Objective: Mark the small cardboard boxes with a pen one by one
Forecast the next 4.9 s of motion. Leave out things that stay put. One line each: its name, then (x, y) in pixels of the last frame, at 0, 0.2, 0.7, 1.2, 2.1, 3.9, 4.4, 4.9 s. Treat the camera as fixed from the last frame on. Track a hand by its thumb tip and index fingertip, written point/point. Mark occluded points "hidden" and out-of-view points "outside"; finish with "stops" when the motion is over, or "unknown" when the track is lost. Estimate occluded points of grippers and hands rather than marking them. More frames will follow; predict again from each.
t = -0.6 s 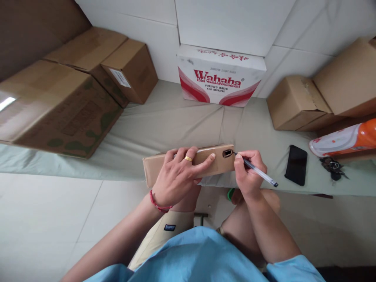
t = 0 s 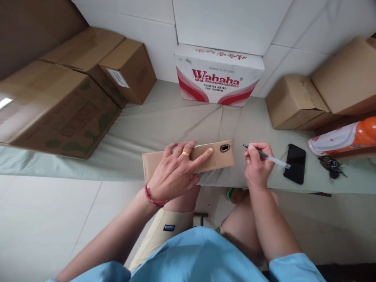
black and white marker pen: (266, 156) (267, 151) (257, 149) (231, 161) (222, 161) hidden hidden (343, 145)
small narrow cardboard box: (188, 162) (187, 157) (162, 155) (201, 157) (163, 133) (104, 116) stops
small taped cardboard box: (347, 77) (347, 77) (347, 77) (347, 77) (347, 77) hidden hidden (266, 130)
left hand: (191, 170)/(210, 150) (188, 165)/(205, 139) (149, 143)/(160, 140) (198, 154)/(194, 143) (159, 158)/(144, 137) (160, 143)/(159, 138) (160, 143)/(159, 138) (166, 148)/(163, 138)
right hand: (250, 146)/(250, 149) (256, 141)/(257, 145) (247, 138)/(242, 138) (215, 165)/(221, 157) (207, 162)/(214, 159) unknown

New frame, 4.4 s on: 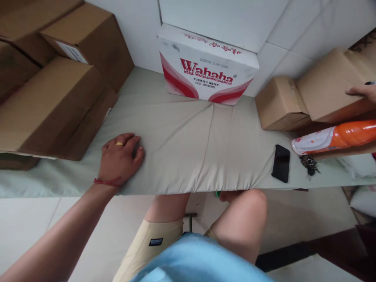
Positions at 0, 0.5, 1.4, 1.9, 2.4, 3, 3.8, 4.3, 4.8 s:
black and white marker pen: hidden (341, 157) (250, 158) (270, 155) (257, 174) (246, 157) (264, 161) (249, 184) (272, 175)
small taped cardboard box: hidden (268, 138) (205, 202) (236, 195) hidden (221, 214) (234, 237) (198, 235) hidden
left hand: (141, 146)/(139, 138) (149, 152)/(145, 140) (161, 190)/(155, 159) (192, 214)/(189, 180) (137, 177)/(131, 177) (153, 185)/(151, 173) (172, 211)/(160, 177) (158, 191)/(137, 184) (162, 229)/(147, 240)

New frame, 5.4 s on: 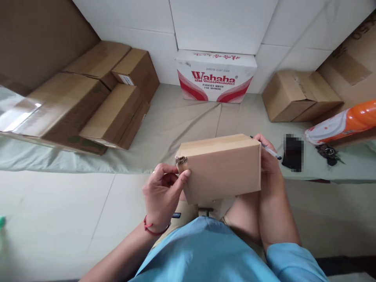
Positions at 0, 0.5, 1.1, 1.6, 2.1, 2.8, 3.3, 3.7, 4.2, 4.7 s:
black and white marker pen: (268, 150) (306, 144) (220, 133) (218, 132) (218, 131) (221, 129) (218, 131) (219, 130) (217, 133) (217, 133)
small taped cardboard box: (219, 167) (234, 159) (226, 160) stops
left hand: (188, 170)/(180, 175) (210, 161)/(198, 147) (205, 162)/(202, 144) stops
right hand: (253, 141)/(255, 146) (308, 120)/(284, 130) (204, 137)/(207, 137) (203, 140)/(205, 144) (206, 139)/(207, 142) (208, 136)/(211, 139) (207, 138)/(209, 142) (204, 137)/(206, 139) (203, 140)/(205, 143) (203, 140)/(205, 144)

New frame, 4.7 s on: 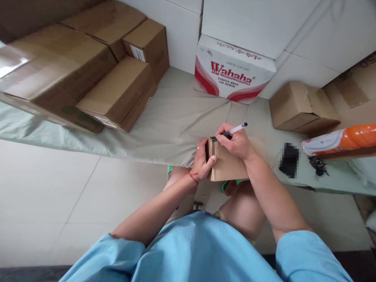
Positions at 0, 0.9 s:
right hand: (217, 136)/(219, 140) (265, 150)/(265, 145)

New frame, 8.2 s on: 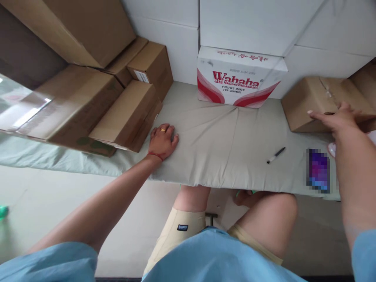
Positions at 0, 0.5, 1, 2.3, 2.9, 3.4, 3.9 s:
small cardboard box with loose flap: hidden (310, 115) (234, 147) (224, 158) (240, 162) (222, 180) (224, 195)
left hand: (176, 135)/(174, 129) (175, 135)/(174, 129) (174, 134)/(174, 130) (188, 161)/(187, 160) (207, 208)/(202, 185) (193, 193)/(186, 178) (192, 197)/(178, 183)

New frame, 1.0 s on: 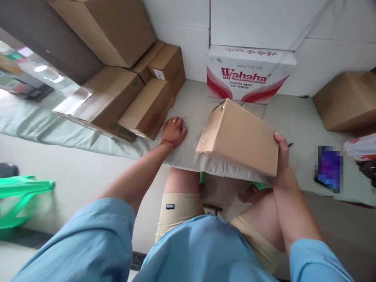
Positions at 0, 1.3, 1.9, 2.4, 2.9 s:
small cardboard box with loose flap: (238, 139) (227, 148) (242, 151) (224, 165) (224, 178)
left hand: (185, 127)/(185, 124) (195, 148)/(194, 148) (208, 186)/(206, 167) (197, 172)/(192, 161) (196, 175)/(185, 164)
right hand: (273, 134)/(259, 136) (264, 147)/(256, 137) (270, 143)/(260, 137) (263, 169)/(240, 154) (265, 199)/(237, 158)

